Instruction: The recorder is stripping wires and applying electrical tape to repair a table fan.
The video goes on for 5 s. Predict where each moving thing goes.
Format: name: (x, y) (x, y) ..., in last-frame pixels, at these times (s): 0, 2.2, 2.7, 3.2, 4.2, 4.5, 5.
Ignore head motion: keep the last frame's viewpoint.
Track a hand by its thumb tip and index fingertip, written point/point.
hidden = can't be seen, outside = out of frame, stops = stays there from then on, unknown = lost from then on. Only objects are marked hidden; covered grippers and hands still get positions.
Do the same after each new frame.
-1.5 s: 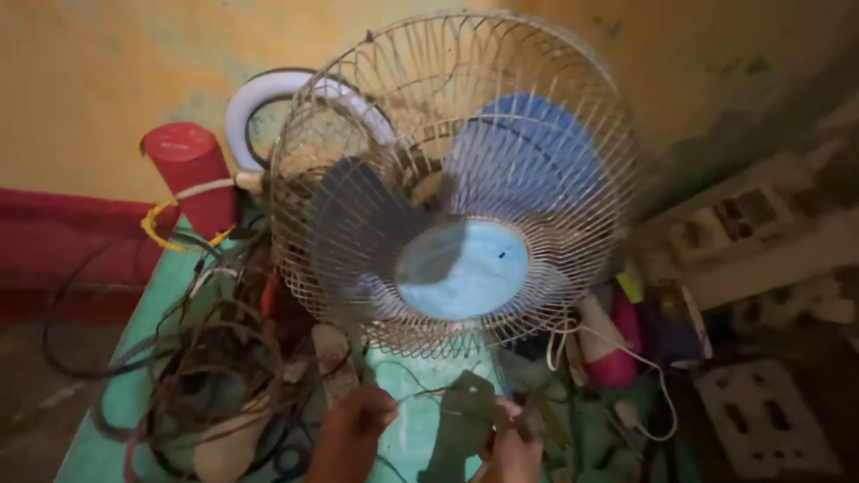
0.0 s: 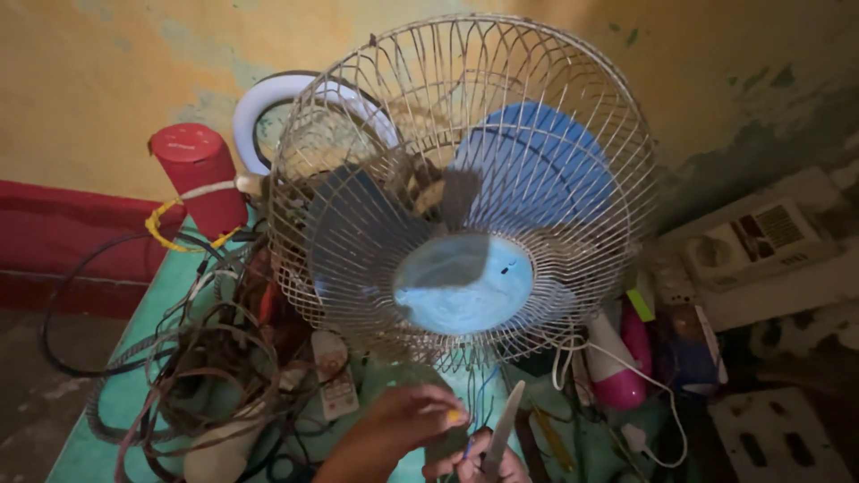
small knife with orange handle: (499, 440) hidden hidden outside outside (525, 482) (508, 478)
bunch of thin blue and dark wires: (470, 440) outside outside outside (428, 476) (446, 465) (444, 479)
left hand: (450, 417)/(461, 421) (378, 422)/(392, 413) (355, 397)/(369, 386) (361, 400)/(376, 390) (396, 441)/(402, 415) (410, 416)/(415, 404) (452, 433)/(459, 434)

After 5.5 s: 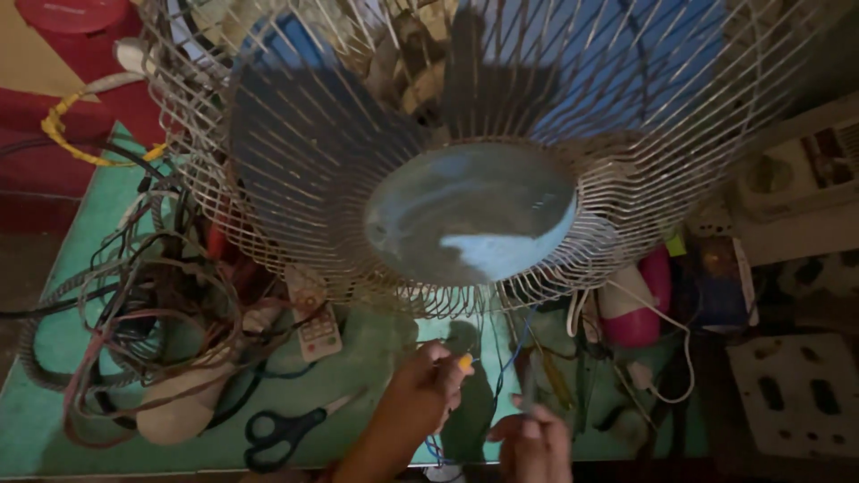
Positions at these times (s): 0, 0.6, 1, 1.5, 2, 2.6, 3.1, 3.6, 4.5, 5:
small knife with orange handle: (529, 400) (529, 400) (543, 404) (539, 402) (494, 428) (490, 428) (485, 427) (585, 421) (496, 455) (530, 400)
bunch of thin blue and dark wires: (450, 402) (481, 396) (481, 399) (481, 395) (486, 398) (488, 402) (489, 398) (481, 405) (485, 417) (476, 409)
left hand: (460, 367)/(461, 368) (466, 382)/(458, 406) (463, 385)/(471, 410) (460, 395)/(461, 406) (464, 400)/(472, 397) (467, 404)/(476, 400) (465, 396)/(472, 391) (457, 391)/(465, 390) (464, 408)/(459, 413) (455, 409)/(456, 410)
right hand: (533, 424)/(520, 406) (526, 413)/(533, 401) (509, 410)/(488, 393) (508, 394)/(493, 397) (498, 425)/(488, 419) (500, 428)/(517, 393) (505, 444)/(495, 420) (536, 425)/(527, 412) (504, 411)/(485, 420) (492, 407)/(487, 419)

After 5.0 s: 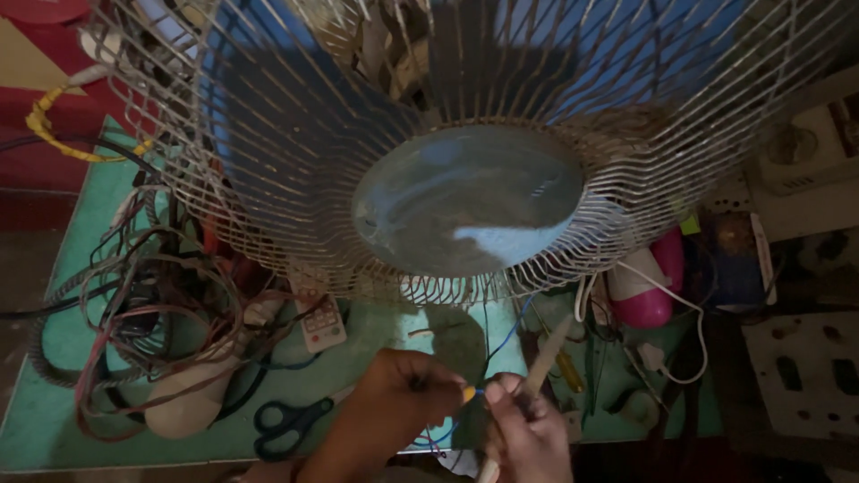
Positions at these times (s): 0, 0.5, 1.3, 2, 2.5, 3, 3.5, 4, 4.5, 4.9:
small knife with orange handle: (534, 381) (531, 396) (536, 426) (536, 407) (544, 424) (551, 391) (424, 348) (431, 319) (484, 379) (422, 347)
bunch of thin blue and dark wires: (479, 392) (477, 398) (473, 390) (475, 399) (472, 391) (471, 394) (437, 411) (413, 330) (444, 354) (423, 350)
left hand: (457, 394)/(458, 394) (457, 395)/(460, 399) (454, 381)/(454, 388) (457, 391)/(447, 401) (451, 381)/(449, 389) (447, 380)/(445, 384) (411, 409)/(426, 402) (416, 361)/(419, 364) (424, 356)/(420, 363) (433, 359)/(429, 359)
right hand: (495, 389)/(491, 400) (497, 394)/(485, 406) (482, 400)/(491, 382) (493, 396)/(491, 399) (480, 403)/(488, 384) (493, 386)/(506, 373) (411, 369)/(397, 350) (420, 346)/(404, 331) (463, 365)/(464, 344) (425, 349)/(408, 327)

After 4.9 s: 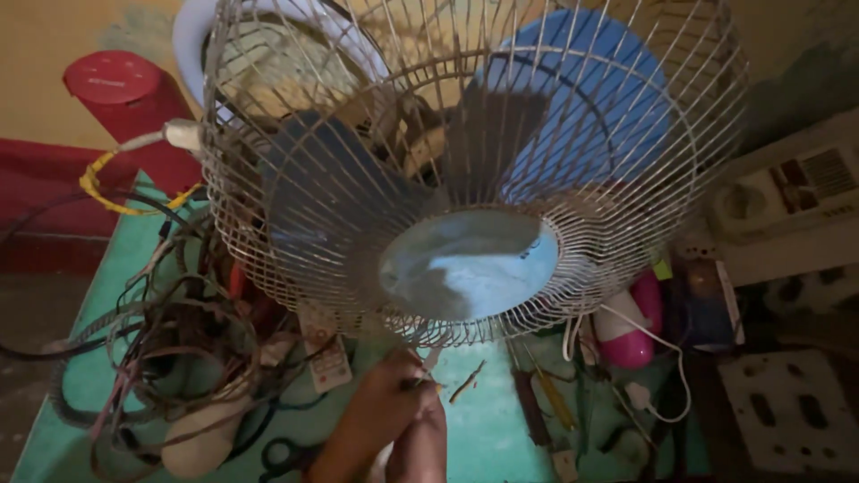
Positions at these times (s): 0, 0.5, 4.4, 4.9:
small knife with orange handle: (421, 382) (447, 390) (476, 428) (476, 417)
bunch of thin blue and dark wires: (423, 384) (428, 374) (458, 406) (454, 403)
left hand: (432, 391)/(428, 392) (442, 373)/(432, 375) (461, 410)/(447, 413) (463, 405)/(448, 404)
right hand: (424, 384)/(408, 363) (441, 401)/(450, 375) outside/(481, 478) (453, 474)/(486, 434)

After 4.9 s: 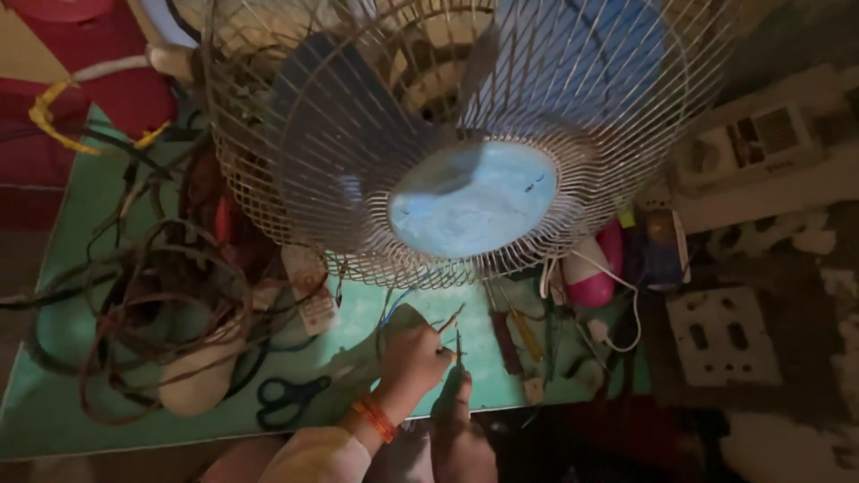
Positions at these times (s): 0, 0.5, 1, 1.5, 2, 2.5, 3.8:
small knife with orange handle: (459, 365) (457, 362) (459, 373) (462, 372) (470, 381) (461, 376) (459, 380)
right hand: (437, 416)/(469, 379) (438, 415)/(471, 370) (441, 423)/(467, 381) (450, 424)/(472, 384) (464, 426)/(477, 390) (448, 429)/(471, 386) (452, 433)/(461, 386)

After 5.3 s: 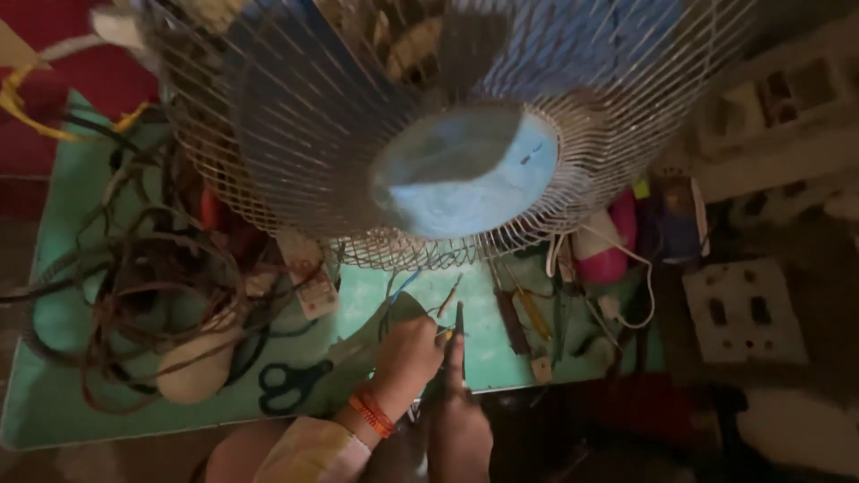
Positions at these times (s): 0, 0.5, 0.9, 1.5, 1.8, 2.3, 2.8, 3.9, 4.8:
small knife with orange handle: (459, 341) (460, 334) (458, 350) (483, 367) (488, 370) (508, 338) (506, 342) (500, 356) (502, 346)
bunch of thin blue and dark wires: (440, 333) (442, 330) (440, 334) (439, 329) (438, 329) (465, 345) (461, 344) (463, 353) (452, 334)
left hand: (446, 334)/(432, 338) (445, 334)/(433, 338) (444, 337)/(433, 341) (440, 331)/(425, 334) (447, 335)/(429, 336) (461, 345)/(458, 359) (464, 351)/(458, 369) (470, 363)/(466, 371) (466, 359)/(466, 356)
right hand: (438, 394)/(466, 340) (438, 407)/(468, 339) (432, 412)/(463, 351) (456, 410)/(491, 371) (482, 378)/(487, 367) (484, 352)/(489, 334) (505, 355)/(489, 350) (503, 367)/(491, 366) (500, 370)/(503, 359)

